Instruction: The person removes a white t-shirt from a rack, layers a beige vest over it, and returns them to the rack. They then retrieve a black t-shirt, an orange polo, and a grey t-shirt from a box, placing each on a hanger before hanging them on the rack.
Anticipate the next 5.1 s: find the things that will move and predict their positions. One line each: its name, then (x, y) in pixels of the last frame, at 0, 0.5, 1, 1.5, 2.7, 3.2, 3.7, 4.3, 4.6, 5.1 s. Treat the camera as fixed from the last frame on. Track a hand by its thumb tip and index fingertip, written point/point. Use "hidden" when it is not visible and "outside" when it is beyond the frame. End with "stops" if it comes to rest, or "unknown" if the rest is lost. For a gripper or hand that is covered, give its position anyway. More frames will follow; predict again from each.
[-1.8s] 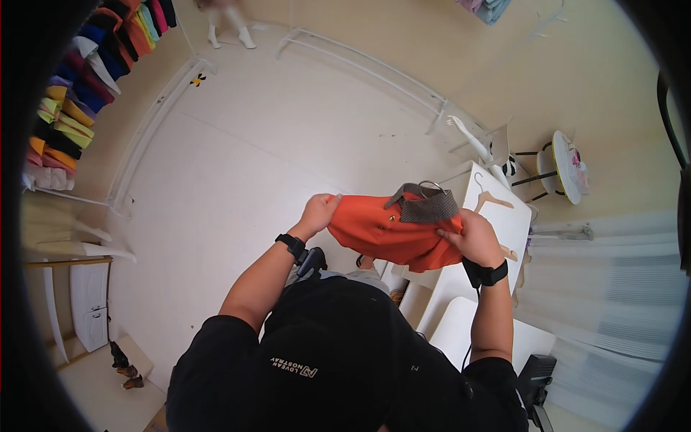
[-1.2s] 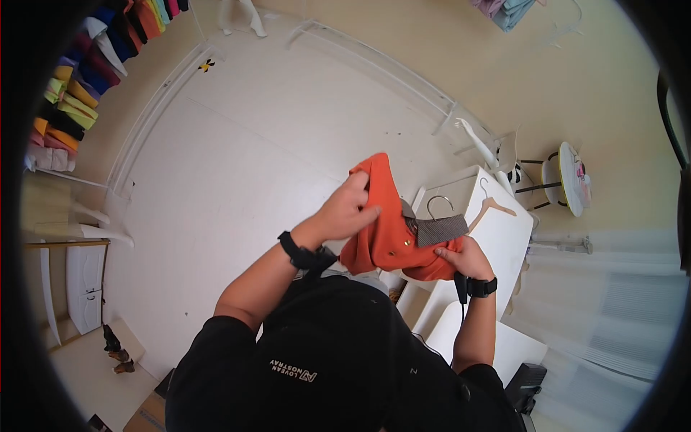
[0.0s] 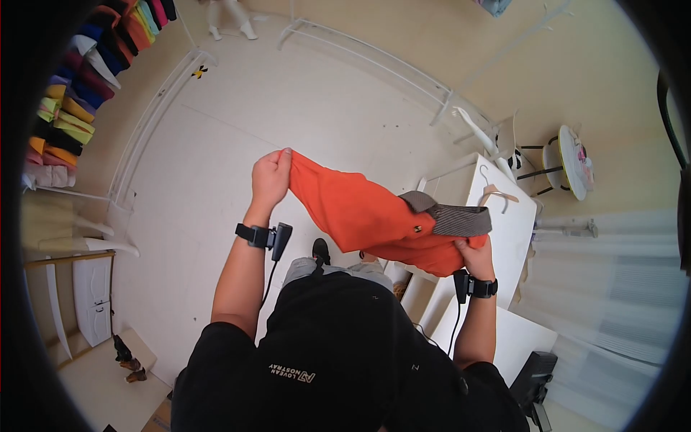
orange polo with checked collar: (383, 221) (401, 204) (401, 220) (391, 199) (362, 207) (358, 208) (353, 198) (331, 184) (341, 181) (365, 191)
wooden hanger with metal hook: (464, 212) (425, 197) (419, 205) (424, 196) (326, 183) (312, 183) (320, 168) (347, 156) (377, 145) (370, 144)
left hand: (289, 149)/(290, 167) (331, 176)/(326, 168) (344, 185)/(345, 179) (357, 216)/(355, 210) (287, 182)/(267, 175) (275, 179)/(259, 175) (281, 172)/(268, 171) (297, 172)/(287, 168) (274, 167)/(268, 162) (327, 157)/(315, 146)
right hand: (449, 240)/(452, 224) (437, 224)/(443, 208) (429, 230)/(435, 211) (436, 223)/(444, 206) (438, 210)/(431, 203) (411, 213)/(404, 212) (439, 196)/(432, 192) (402, 187)/(409, 171) (422, 189)/(426, 178) (425, 191)/(424, 180)

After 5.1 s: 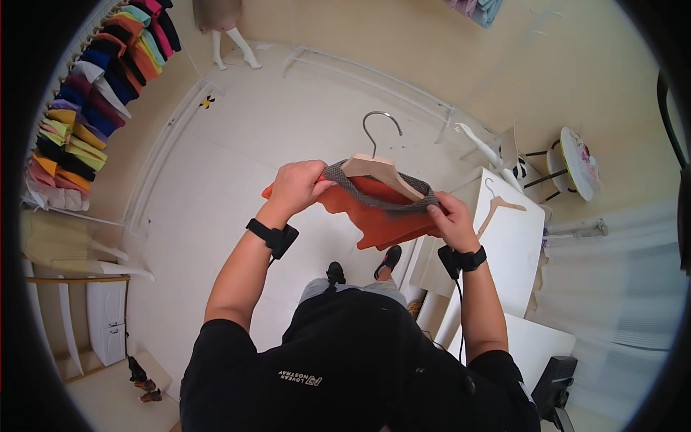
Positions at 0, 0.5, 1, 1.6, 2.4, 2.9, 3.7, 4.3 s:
orange polo with checked collar: (373, 213) (374, 207) (376, 204) (370, 173) (366, 198) (336, 200) (129, 251) (99, 251)
wooden hanger with metal hook: (374, 168) (384, 161) (394, 150) (370, 88) (351, 85) (298, 40) (89, 190) (73, 235)
left hand: (334, 183)/(323, 173) (341, 174)/(330, 171) (318, 158)/(318, 148) (287, 125)/(272, 120) (258, 169)/(235, 166) (167, 228)/(161, 219) (80, 274)/(73, 270) (70, 243)/(65, 237)
right hand: (428, 209)/(427, 198) (431, 195)/(434, 179) (433, 198)/(437, 184) (487, 169)/(489, 166) (448, 139)/(439, 127) (428, 96)/(415, 89) (121, 180)/(122, 171) (92, 201)/(94, 198)

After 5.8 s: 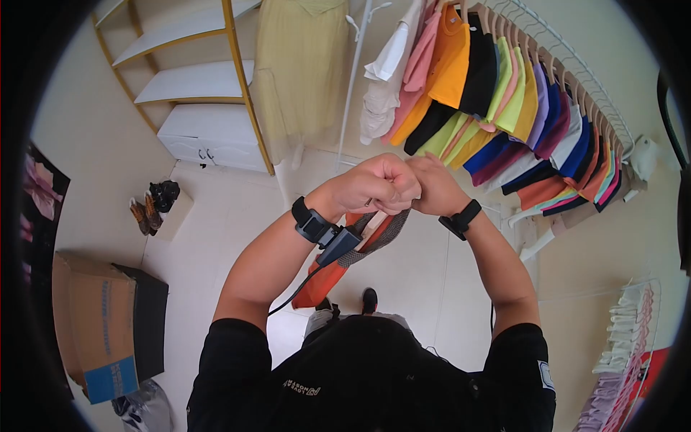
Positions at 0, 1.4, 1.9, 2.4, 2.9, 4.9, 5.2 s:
orange polo with checked collar: (340, 259) (381, 231) (378, 231) (342, 236) (340, 211) hidden (390, 68)
wooden hanger with metal hook: (374, 222) (385, 195) (376, 203) (366, 196) (367, 181) hidden outside
left hand: (393, 204)/(376, 188) (383, 165)/(382, 164) (379, 154)/(357, 160) (387, 151)/(388, 151) (379, 163)/(387, 157) unknown
right hand: (412, 195)/(405, 177) (409, 221)/(406, 213) (398, 230)/(399, 223) (386, 233)/(386, 204) (410, 179)/(406, 164) unknown

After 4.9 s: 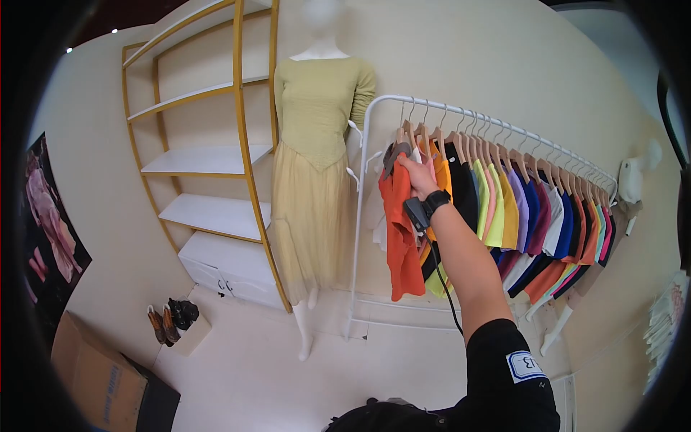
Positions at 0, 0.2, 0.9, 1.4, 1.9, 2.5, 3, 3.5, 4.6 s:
orange polo with checked collar: hidden (389, 215) (392, 199) (407, 193) (401, 192) (403, 195) (403, 195) (403, 195) hidden
wooden hanger with metal hook: hidden (400, 116) (413, 128) (414, 131) (410, 129) hidden hidden hidden hidden

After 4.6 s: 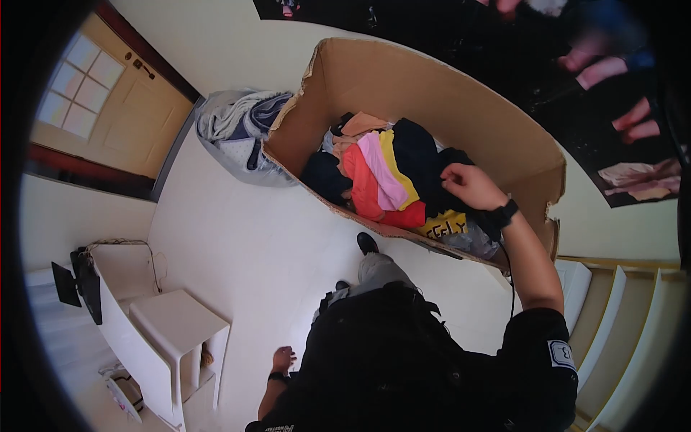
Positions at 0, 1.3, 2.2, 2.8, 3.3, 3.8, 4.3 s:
navy printed t-shirt: (326, 176) (393, 146) (401, 135) (402, 149) (403, 151) (397, 133) (396, 89)
left hand: (290, 348)/(294, 348) (297, 328)/(298, 326) (307, 322)/(306, 320) (301, 316)/(302, 313) (313, 323)/(312, 321) (291, 272)/(290, 267) (297, 266)/(294, 258)
right hand: (445, 187)/(446, 182) (441, 140)/(444, 141) (452, 110)/(455, 106) (405, 155)/(403, 140) (415, 165)/(417, 163) (410, 89)/(413, 91) (414, 22)/(416, 23)

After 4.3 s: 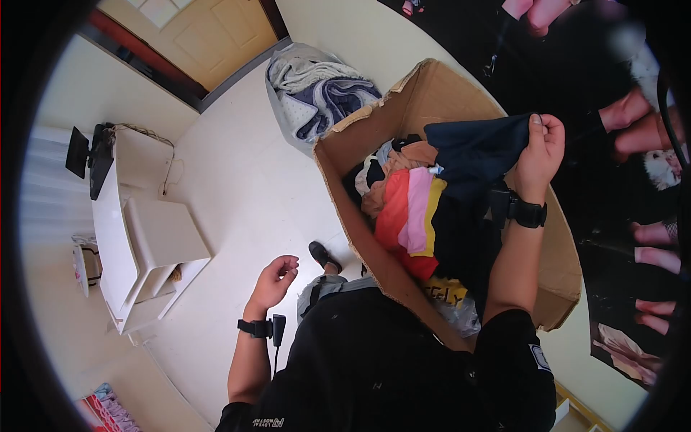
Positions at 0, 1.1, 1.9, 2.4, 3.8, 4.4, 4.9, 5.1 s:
navy printed t-shirt: (475, 167) (437, 193) (437, 193) (437, 193) hidden hidden hidden hidden
light grey t-shirt: (384, 151) hidden (553, 211) (263, 174) (120, 377) (110, 372) (130, 373) (129, 373)
left hand: (295, 270)/(296, 260) (288, 354)/(288, 352) (292, 252)/(295, 241) (328, 248)/(267, 190) (117, 392)/(115, 389) (120, 395)/(121, 394) (139, 384)/(139, 383) (138, 384)/(139, 383)
right hand: (534, 115)/(536, 117) (379, 160)/(378, 156) (632, 250)/(630, 234) (276, 159)/(257, 134) (91, 342)/(91, 342) (101, 348)/(99, 347) (131, 350)/(133, 350) (130, 355)/(133, 354)

